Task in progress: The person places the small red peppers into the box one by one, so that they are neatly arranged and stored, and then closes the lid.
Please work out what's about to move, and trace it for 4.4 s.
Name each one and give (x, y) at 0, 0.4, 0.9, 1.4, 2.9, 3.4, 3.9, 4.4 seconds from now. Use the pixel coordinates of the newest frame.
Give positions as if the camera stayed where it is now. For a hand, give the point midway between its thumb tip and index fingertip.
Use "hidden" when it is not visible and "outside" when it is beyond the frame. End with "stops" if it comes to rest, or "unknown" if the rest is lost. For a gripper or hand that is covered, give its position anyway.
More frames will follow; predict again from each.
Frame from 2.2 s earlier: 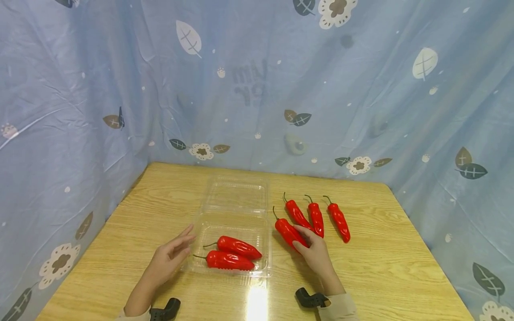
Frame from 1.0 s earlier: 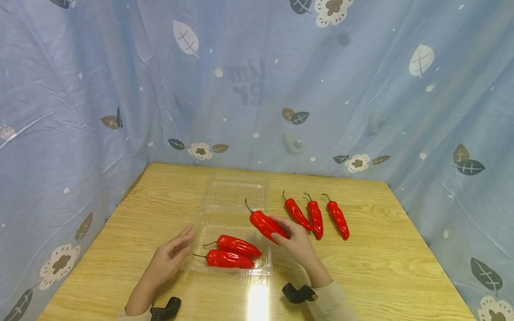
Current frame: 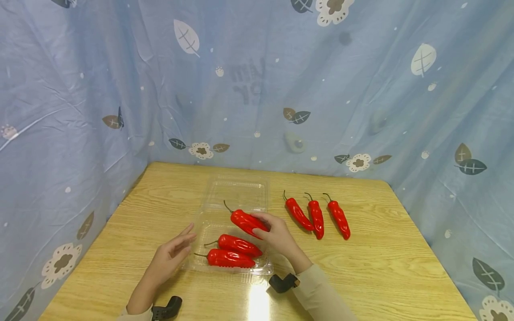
right hand: (252, 223) (247, 224) (242, 226) (241, 227) (242, 229) (241, 227) (243, 223) (258, 213)

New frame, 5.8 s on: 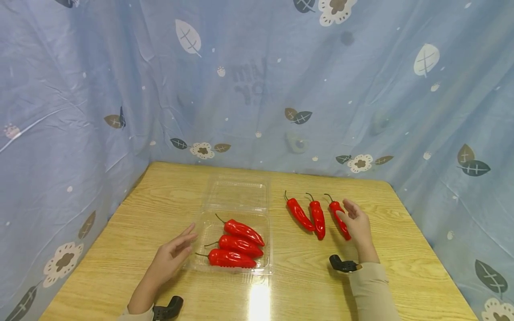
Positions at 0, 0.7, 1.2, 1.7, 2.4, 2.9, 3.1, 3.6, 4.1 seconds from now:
red chili pepper: (340, 218) (340, 218) (342, 216) (343, 217) (343, 215) (330, 211) (321, 211) (302, 215) (284, 223)
right hand: (343, 206) (342, 213) (342, 216) (346, 217) (348, 216) (334, 212) (325, 212) (305, 216) (287, 225)

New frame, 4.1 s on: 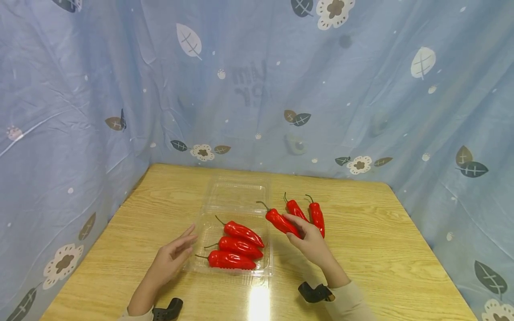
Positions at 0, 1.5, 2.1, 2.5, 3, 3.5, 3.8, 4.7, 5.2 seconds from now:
red chili pepper: (284, 224) (245, 242) (239, 248) (237, 249) (233, 251) (234, 251) (235, 251) (240, 253) (240, 253)
right hand: (286, 226) (246, 245) (242, 250) (238, 252) (233, 254) (232, 253) unknown

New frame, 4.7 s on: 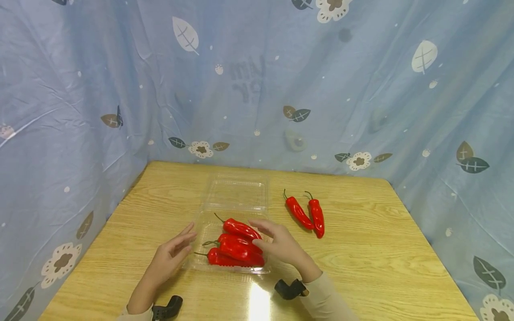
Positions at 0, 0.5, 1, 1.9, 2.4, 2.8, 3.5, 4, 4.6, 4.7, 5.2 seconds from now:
red chili pepper: (317, 217) (317, 217) (317, 217) (317, 217) (316, 217) (317, 216) (321, 215) (322, 214) (319, 208) (317, 207) (302, 206)
right hand: (251, 233) (284, 215) (308, 208) (319, 211) (319, 212) (319, 214) (324, 216) (325, 216) (321, 210) (320, 208) (305, 207)

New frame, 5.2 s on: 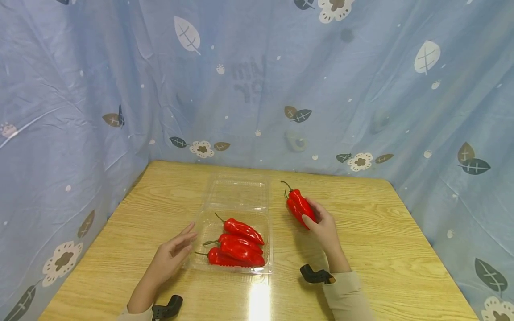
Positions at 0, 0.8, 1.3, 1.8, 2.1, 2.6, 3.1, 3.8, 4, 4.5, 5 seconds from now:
red chili pepper: (303, 207) (265, 217) (250, 223) (243, 230) stops
right hand: (305, 208) (266, 220) (252, 225) (245, 231) (242, 234) (241, 236) (241, 235) (242, 230) (244, 228) (266, 213) (288, 208)

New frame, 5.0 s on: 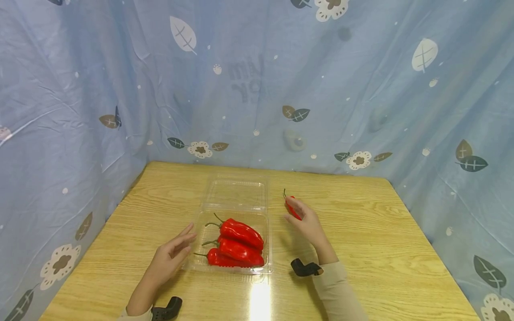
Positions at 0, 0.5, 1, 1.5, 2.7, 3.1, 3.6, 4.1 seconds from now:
red chili pepper: (295, 211) (298, 211) (298, 210) (299, 210) (289, 204) (277, 205) (268, 205) (253, 210)
right hand: (287, 208) (296, 208) (298, 210) (300, 211) (293, 207) (282, 209) (273, 210) (258, 213)

